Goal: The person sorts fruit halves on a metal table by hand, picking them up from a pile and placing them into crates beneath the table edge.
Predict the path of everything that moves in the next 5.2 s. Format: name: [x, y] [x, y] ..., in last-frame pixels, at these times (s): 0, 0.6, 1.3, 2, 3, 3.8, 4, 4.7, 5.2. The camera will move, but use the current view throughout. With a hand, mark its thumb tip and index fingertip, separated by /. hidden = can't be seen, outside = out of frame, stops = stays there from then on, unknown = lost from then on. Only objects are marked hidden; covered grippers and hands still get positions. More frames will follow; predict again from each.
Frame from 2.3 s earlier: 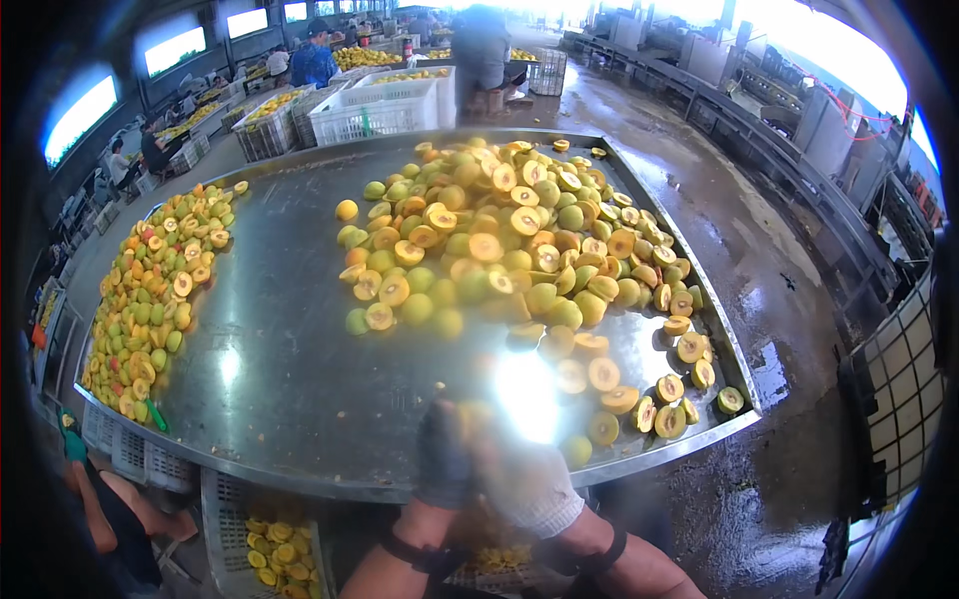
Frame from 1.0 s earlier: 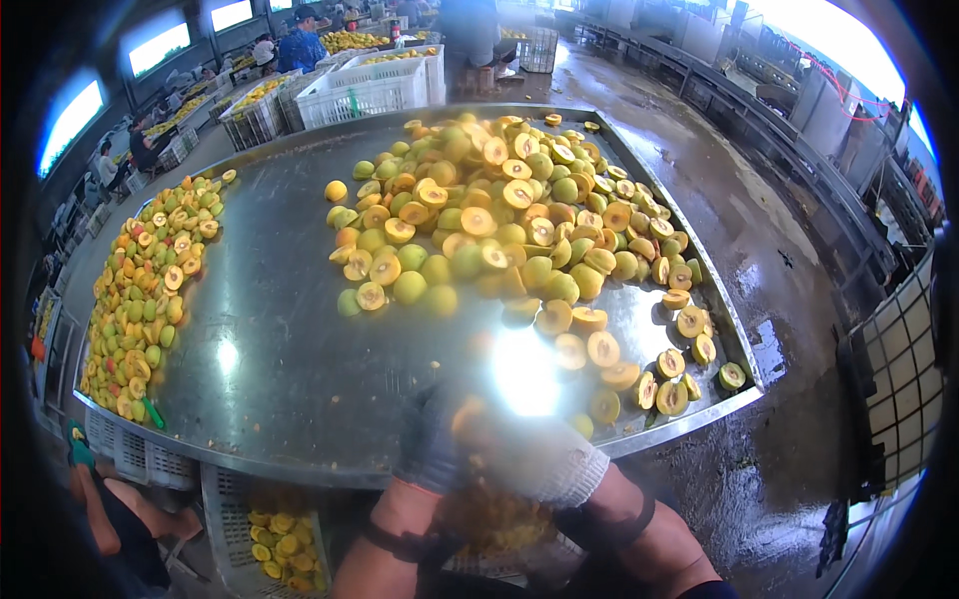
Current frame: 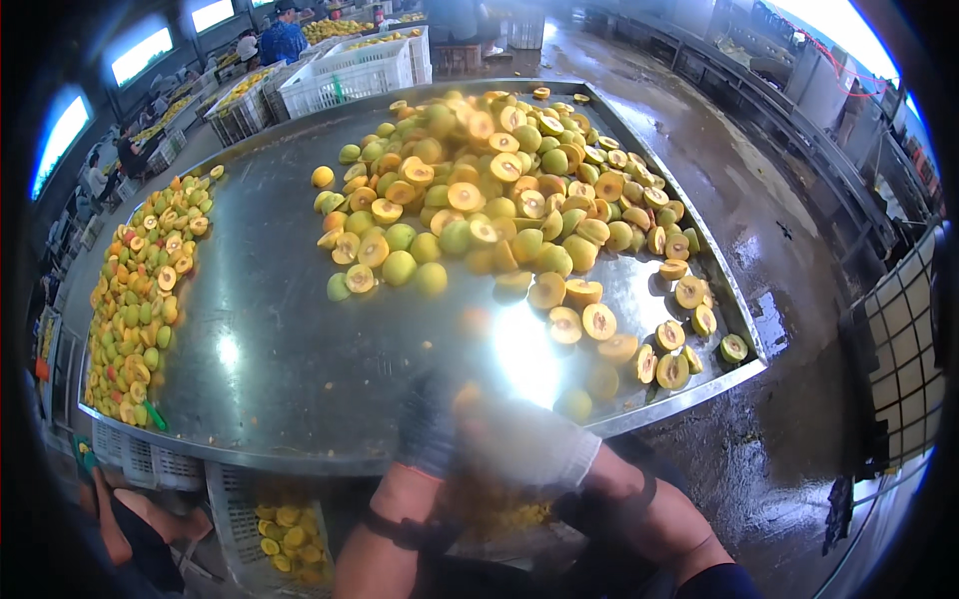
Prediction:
yellow peach half: [468, 400] [483, 396] [484, 391] [503, 396] [502, 416] hidden hidden hidden hidden
red-blushed peach half: [474, 320] [474, 320] [474, 320] [474, 320] [474, 320] [480, 320] [480, 328] [479, 360] [479, 387]
left hand: [490, 411]/[471, 378] [478, 384]/[478, 376] [497, 417]/[483, 371] [506, 415]/[490, 376] [495, 394]/[491, 382] [292, 440]/[274, 409] [374, 420]/[370, 391] [492, 377]/[506, 361] [438, 356]/[484, 354]
right hand: [468, 429]/[475, 428] [492, 413]/[484, 435] [482, 415]/[484, 413] [506, 422]/[505, 418] [530, 452]/[522, 447] [485, 343]/[493, 313] [475, 332]/[477, 305] [507, 394]/[496, 377] [494, 399]/[504, 372]

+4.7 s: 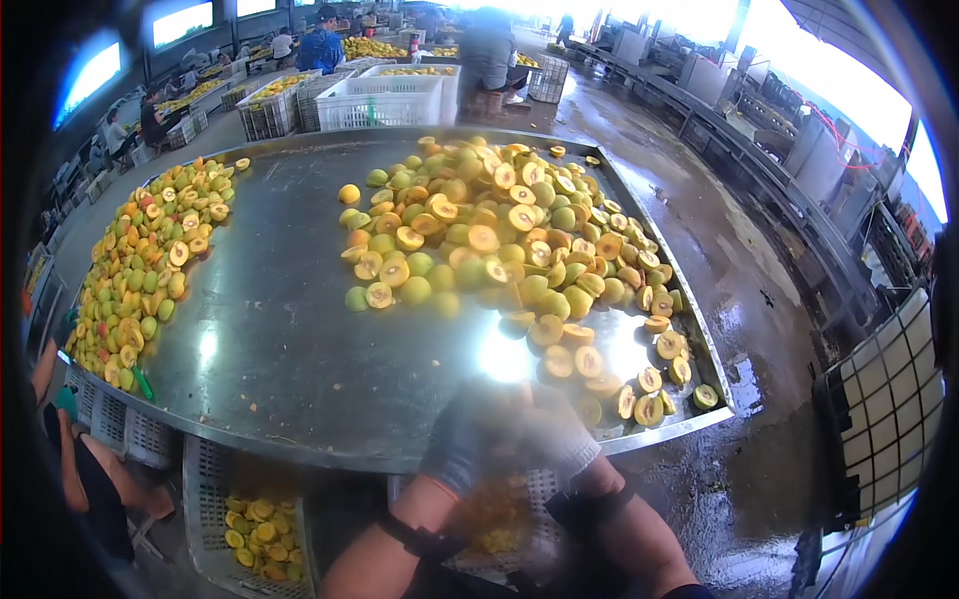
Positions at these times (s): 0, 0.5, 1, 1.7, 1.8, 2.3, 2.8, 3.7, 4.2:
red-blushed peach half: [482, 382] [481, 404] [458, 393] [458, 391] [464, 395] [468, 402] [464, 413] [479, 417] [490, 409]
left hand: [493, 396]/[504, 387] [449, 372]/[486, 377] [415, 364]/[468, 365] [420, 367]/[464, 357] [418, 371]/[468, 361] [423, 384]/[464, 376] [448, 396]/[469, 392] [476, 397]/[484, 405] [469, 373]/[499, 384]
right hand: [506, 411]/[497, 398] [492, 417]/[502, 395] [531, 395]/[510, 399] [493, 426]/[495, 419] [488, 428]/[492, 424] [473, 431]/[487, 430] [464, 433]/[473, 436] [473, 437]/[477, 456] [493, 435]/[493, 461]

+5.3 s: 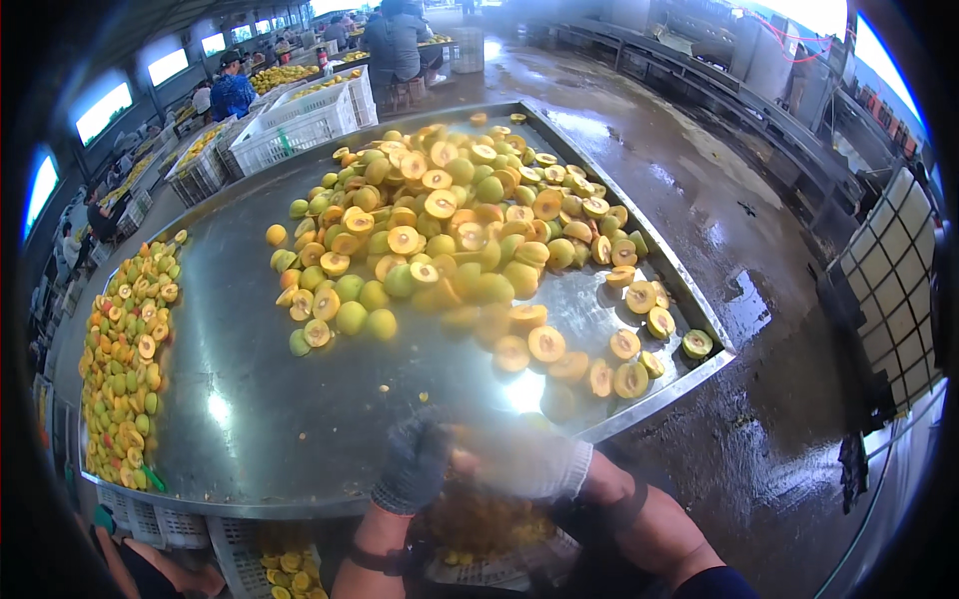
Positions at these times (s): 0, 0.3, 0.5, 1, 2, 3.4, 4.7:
red-blushed peach half: [458, 439] [459, 432] [460, 443] [367, 471] hidden hidden hidden
yellow peach half: [511, 353] [511, 353] [511, 353] [511, 353] [419, 426] [421, 433] [424, 436]
left hand: [448, 422]/[464, 419] [459, 426]/[453, 417] [443, 423]/[455, 419] [360, 463]/[373, 439] [413, 415]/[434, 396] [433, 431]/[419, 407] [429, 416]/[436, 408]
right hand: [455, 458]/[472, 453] [461, 459]/[464, 453] [479, 469]/[476, 463] [526, 432]/[531, 411] [503, 405]/[486, 397] [418, 466]/[446, 458] [432, 453]/[441, 460]

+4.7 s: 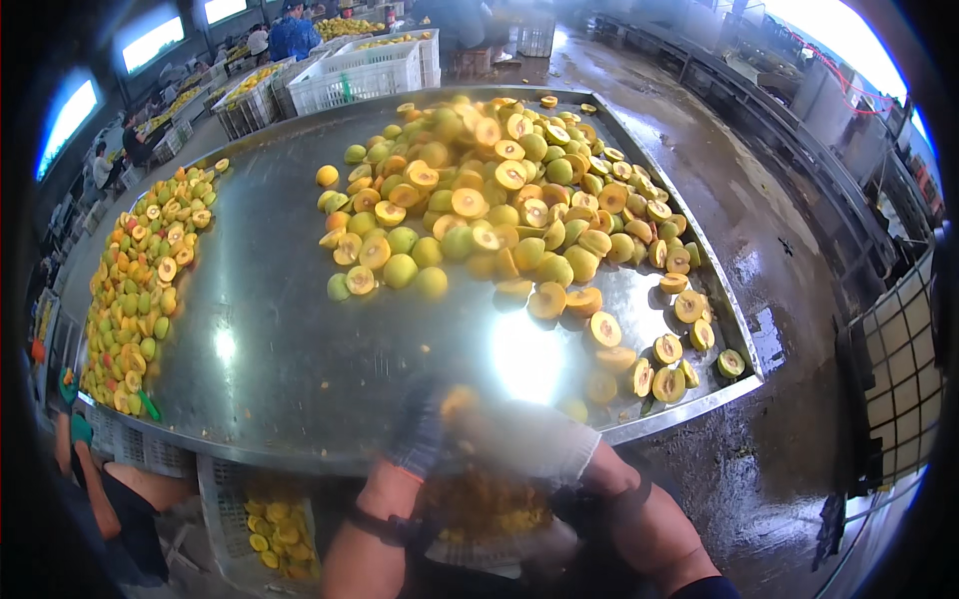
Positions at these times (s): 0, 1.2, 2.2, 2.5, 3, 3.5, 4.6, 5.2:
yellow peach half: [458, 406] [462, 399] [461, 416] [390, 442] hidden hidden hidden hidden
yellow-green peach half: [605, 329] [605, 329] [605, 329] [605, 329] [531, 362] [456, 390] [428, 389] [465, 398]
left hand: [468, 385]/[474, 378] [467, 394]/[474, 391] [415, 383]/[480, 390] [390, 431]/[398, 409] [312, 439]/[302, 403] [447, 401]/[472, 365] [381, 364]/[438, 348] [493, 407]/[437, 325]
right hand: [472, 425]/[474, 433] [468, 419]/[470, 438] [508, 511]/[491, 477] [552, 457]/[552, 442] [593, 331]/[606, 328] [532, 381]/[520, 387] [494, 407]/[492, 406] [465, 436]/[466, 387]

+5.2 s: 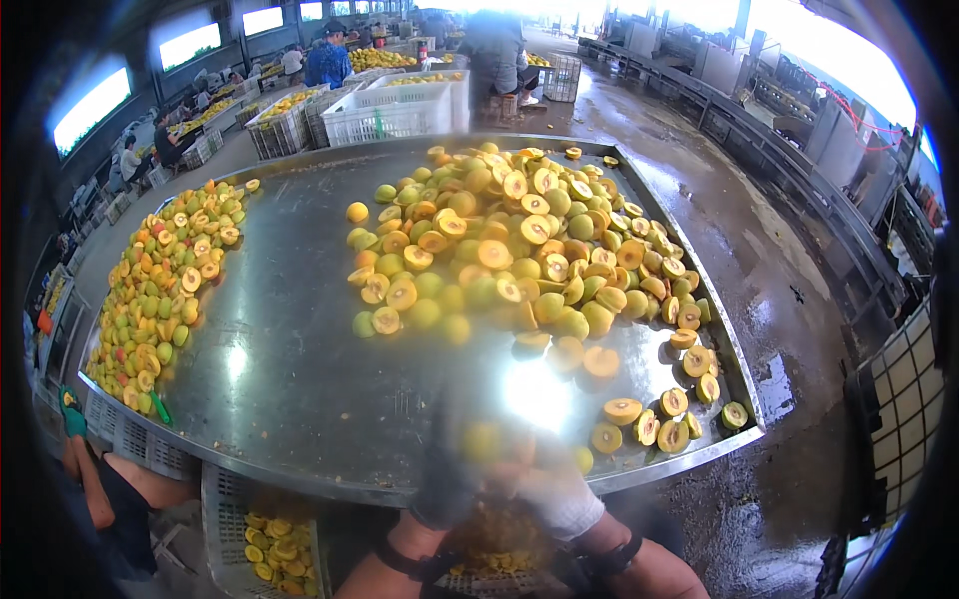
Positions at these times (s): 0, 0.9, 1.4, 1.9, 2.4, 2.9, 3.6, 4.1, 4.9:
left hand: [508, 451]/[461, 372] [415, 405]/[477, 404] [426, 410]/[481, 418] [452, 417]/[490, 421] [495, 456]/[473, 414] [488, 420]/[502, 420] [487, 412]/[499, 418] [471, 419]/[474, 411] [484, 429]/[471, 415]
right hand: [481, 475]/[483, 430] [483, 477]/[503, 464] [475, 473]/[500, 465] [475, 477]/[491, 471] [468, 477]/[496, 472] [488, 481]/[502, 464] [493, 463]/[504, 457] [475, 473]/[486, 472] [487, 459]/[478, 468]

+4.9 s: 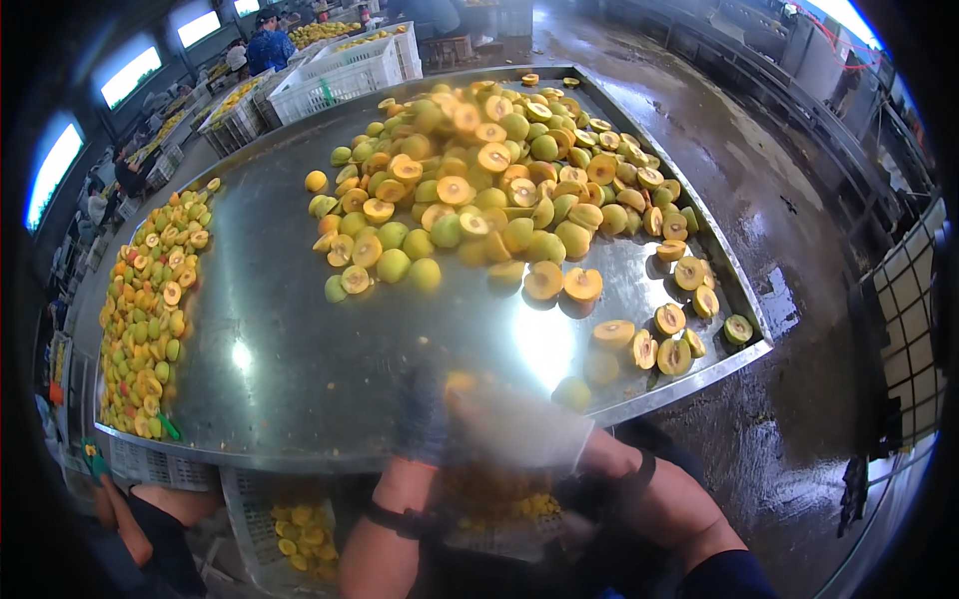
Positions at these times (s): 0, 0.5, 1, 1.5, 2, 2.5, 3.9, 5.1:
yellow-green peach half: [460, 389] [473, 382] [491, 390] [503, 396] [463, 395] [273, 491] hidden hidden
orange-yellow peach half: [583, 283] [583, 283] [583, 283] [583, 283] [583, 283] hidden [459, 377] hidden
left hand: [465, 373]/[452, 361] [462, 375]/[453, 345] [488, 390]/[479, 367] [490, 391]/[499, 383] [429, 366]/[473, 359] [296, 500]/[286, 472] [424, 355]/[465, 350] [423, 374]/[452, 371]
right hand: [467, 406]/[464, 417] [467, 396]/[480, 413] [484, 407]/[500, 431] [499, 413]/[515, 441] [541, 493]/[521, 462] [571, 275]/[587, 260] [470, 424]/[488, 404] [464, 434]/[456, 398]

